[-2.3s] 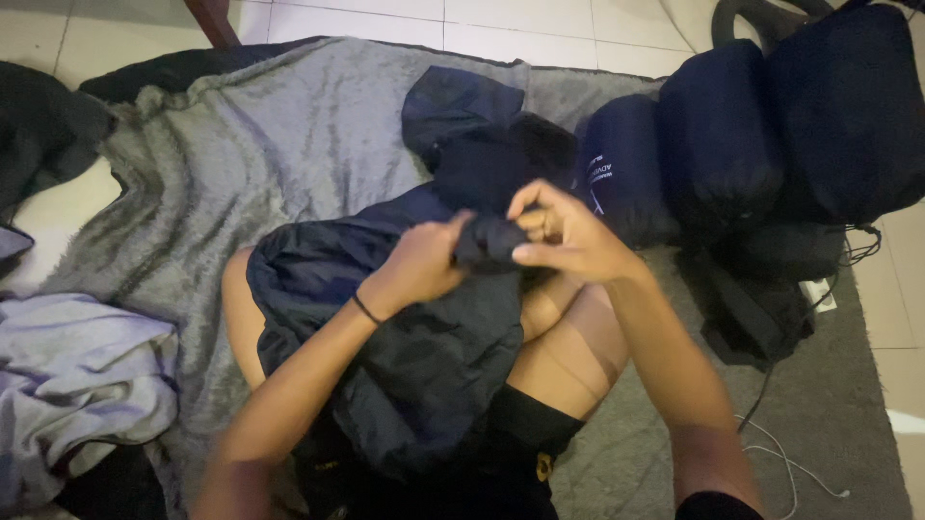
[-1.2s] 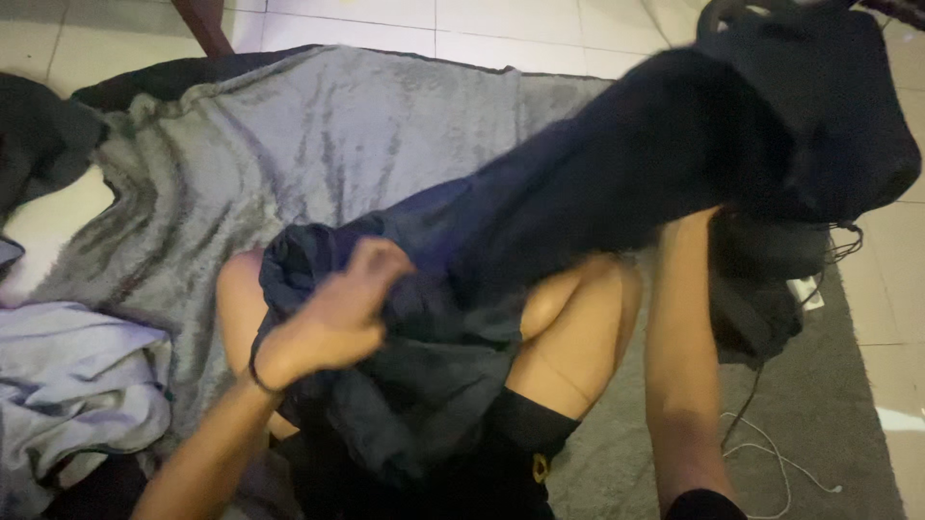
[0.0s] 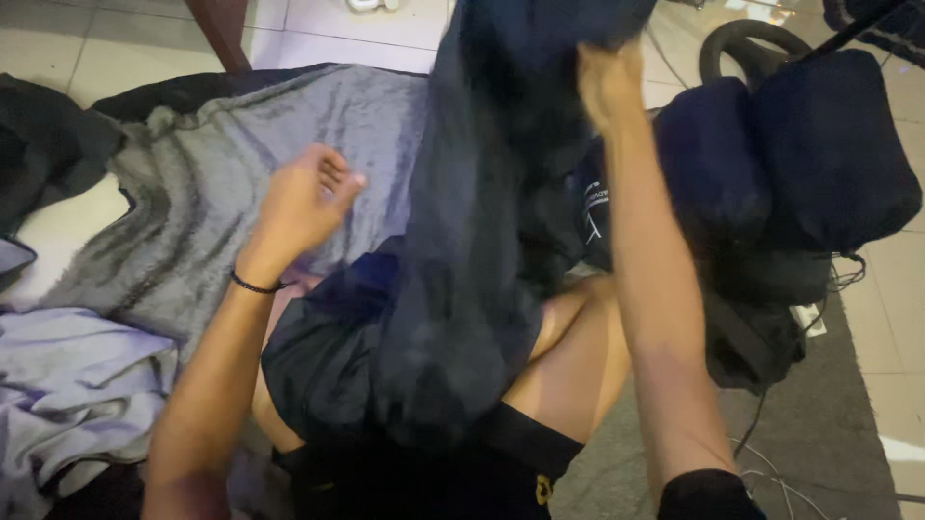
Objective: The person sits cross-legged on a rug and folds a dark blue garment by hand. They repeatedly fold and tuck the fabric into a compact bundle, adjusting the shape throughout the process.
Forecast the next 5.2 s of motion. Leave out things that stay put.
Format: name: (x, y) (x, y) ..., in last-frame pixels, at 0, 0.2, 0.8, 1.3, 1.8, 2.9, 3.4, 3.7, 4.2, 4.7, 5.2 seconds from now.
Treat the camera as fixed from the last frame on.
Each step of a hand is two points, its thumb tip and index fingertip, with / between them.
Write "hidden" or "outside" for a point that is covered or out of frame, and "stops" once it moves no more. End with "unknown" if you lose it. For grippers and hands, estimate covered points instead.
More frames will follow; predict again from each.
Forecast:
dark blue garment: (462, 238) (452, 250) (470, 231) (486, 184) (482, 171) (477, 179) (479, 186) (470, 198) (473, 213) (482, 214) (480, 217)
left hand: (365, 192)/(347, 186) (336, 216)/(317, 238) (441, 375)/(418, 374) (415, 193)/(388, 162) (457, 280)/(437, 242) (399, 244)/(397, 241) (450, 282)/(424, 270) (451, 311)/(443, 261) (385, 232)/(387, 257) (389, 248)/(387, 290) (394, 228)/(387, 213)
right hand: (576, 77)/(591, 15) (527, 115)/(540, 65) (505, 286)/(520, 303) (523, 262)/(521, 256) (520, 228)/(520, 246) (518, 246)/(541, 201) (419, 346)/(434, 356) (483, 239)/(496, 226) (477, 253)/(480, 238) (541, 250)/(526, 238) (452, 326)/(454, 303)

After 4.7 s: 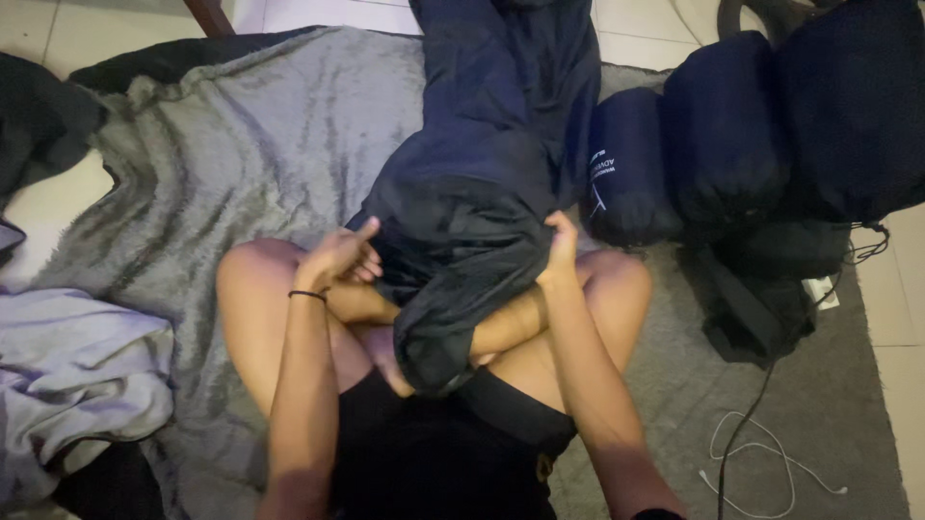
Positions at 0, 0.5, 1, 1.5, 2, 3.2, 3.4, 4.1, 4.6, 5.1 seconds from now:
left hand: (383, 218)/(382, 261) (386, 196)/(378, 180) (489, 292)/(469, 274) (470, 272)/(454, 273) (446, 268)/(424, 232) (461, 242)/(452, 257) (458, 251)/(468, 272) (447, 299)/(442, 317) (461, 308)/(457, 319) (467, 303)/(458, 311)
right hand: (541, 219)/(527, 206) (449, 297)/(453, 275) (468, 242)/(471, 245) (492, 231)/(495, 255) (472, 243)/(480, 250) (475, 274)/(480, 288) (476, 306)/(479, 311) (497, 313)/(493, 329) (485, 325)/(493, 319) (490, 290)/(477, 301)

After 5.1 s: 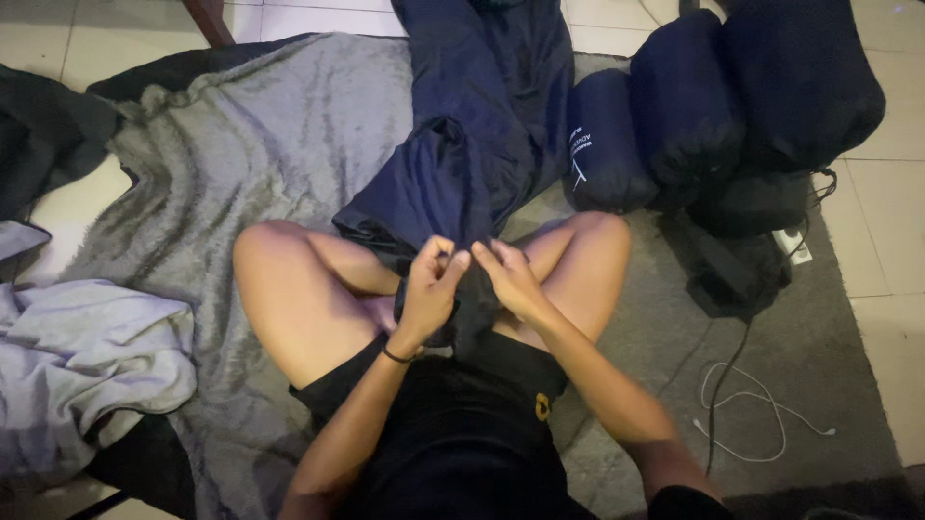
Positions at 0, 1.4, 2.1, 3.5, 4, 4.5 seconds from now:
left hand: (461, 261)/(454, 269) (426, 210)/(430, 223) (430, 209)/(420, 221) (421, 213)/(421, 233) (457, 238)/(452, 249) (439, 220)/(439, 228)
right hand: (482, 253)/(472, 265) (445, 249)/(463, 261) (461, 209)/(466, 230) (451, 227)/(457, 244) (471, 203)/(477, 219) (497, 199)/(499, 208)

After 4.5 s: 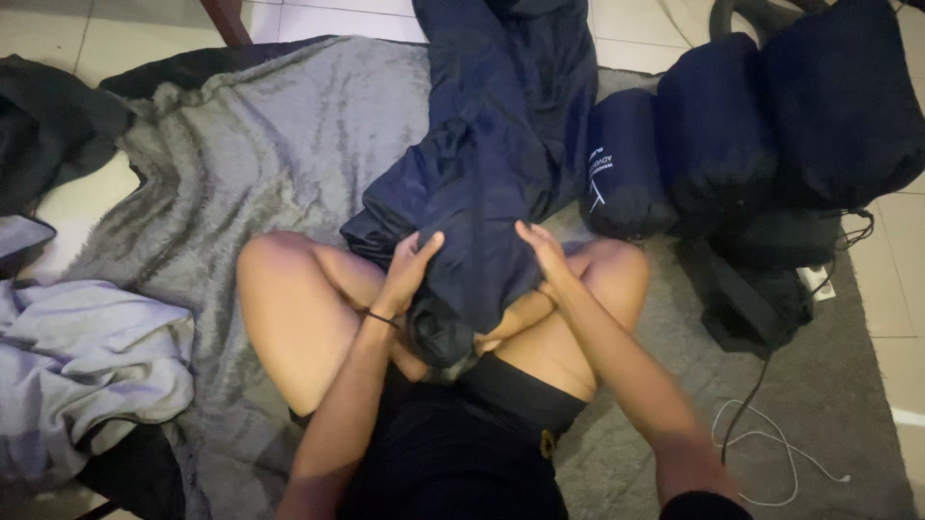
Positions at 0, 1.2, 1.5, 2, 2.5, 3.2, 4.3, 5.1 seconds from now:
left hand: (449, 239)/(449, 246) (411, 228)/(412, 253) (456, 279)/(444, 291) (439, 254)/(435, 264) (460, 301)/(440, 287) (428, 243)/(411, 250) (399, 261)/(398, 242) (410, 233)/(406, 239)
right hand: (510, 218)/(512, 227) (493, 239)/(495, 244) (492, 240)/(494, 244) (479, 280)/(484, 274) (480, 254)/(484, 250) (486, 265)/(488, 265) (502, 256)/(503, 251) (503, 234)/(507, 235)

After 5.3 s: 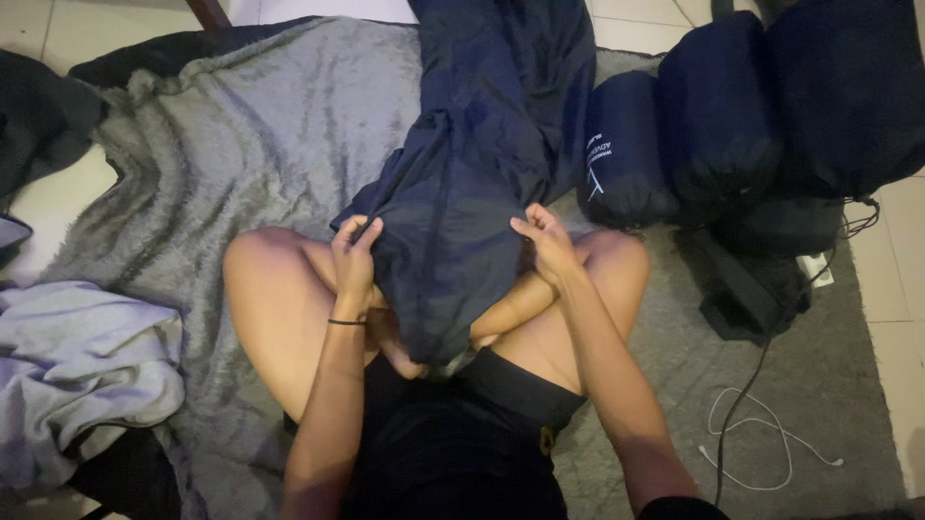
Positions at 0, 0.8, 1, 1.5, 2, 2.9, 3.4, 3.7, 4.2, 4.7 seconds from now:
dark blue garment: (474, 173) (474, 176) (474, 176) (475, 176) (474, 177) (472, 177) (471, 177) (470, 181) (470, 203) (476, 224)
left hand: (382, 222)/(378, 228) (410, 238)/(395, 232) (407, 225)/(397, 236) (379, 218)/(382, 236) (370, 216)/(365, 214) (362, 214)/(372, 213) (354, 211)/(367, 218) (353, 217)/(357, 218) (443, 272)/(414, 225) (469, 410)/(482, 407)
right hand: (508, 221)/(521, 225) (507, 215)/(508, 217) (495, 225)/(498, 229) (499, 231)/(501, 233) (495, 234)/(500, 241) (494, 223)/(496, 230) (494, 227)/(499, 222) (492, 264)/(497, 261) (483, 404)/(468, 390) (524, 341)/(525, 358)

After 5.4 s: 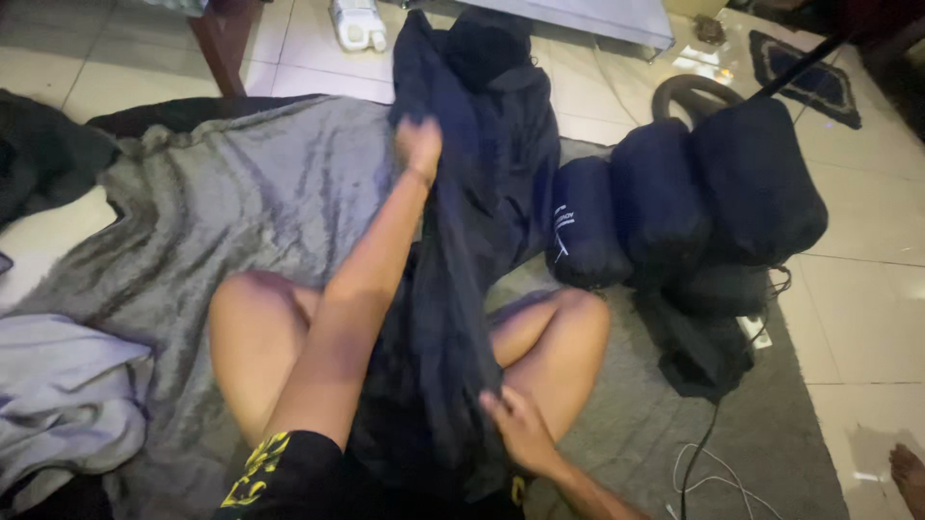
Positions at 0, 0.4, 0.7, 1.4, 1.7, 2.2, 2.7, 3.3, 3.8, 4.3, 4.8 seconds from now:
dark blue garment: (462, 238) (466, 221) (453, 235) (454, 241) (453, 240) (449, 241) (449, 241) (449, 242) (447, 241) stops
left hand: (443, 110)/(422, 110) (489, 186)/(472, 174) (461, 304)/(443, 313) (434, 296)/(417, 284) (426, 284)/(422, 293) (426, 264)/(410, 267) (419, 277)/(409, 283) (411, 271)/(393, 274) (377, 263)/(366, 259) (397, 347)/(365, 324) (351, 360)/(344, 318)
right hand: (485, 402)/(481, 408) (471, 308)/(471, 298) (461, 316)/(460, 317) (451, 314)/(453, 310) (460, 319)/(461, 308) (464, 327)/(465, 305) (471, 371)/(460, 341) (473, 351)/(467, 318) (475, 351)/(466, 320) (486, 341)/(479, 307) (482, 311)/(474, 320)

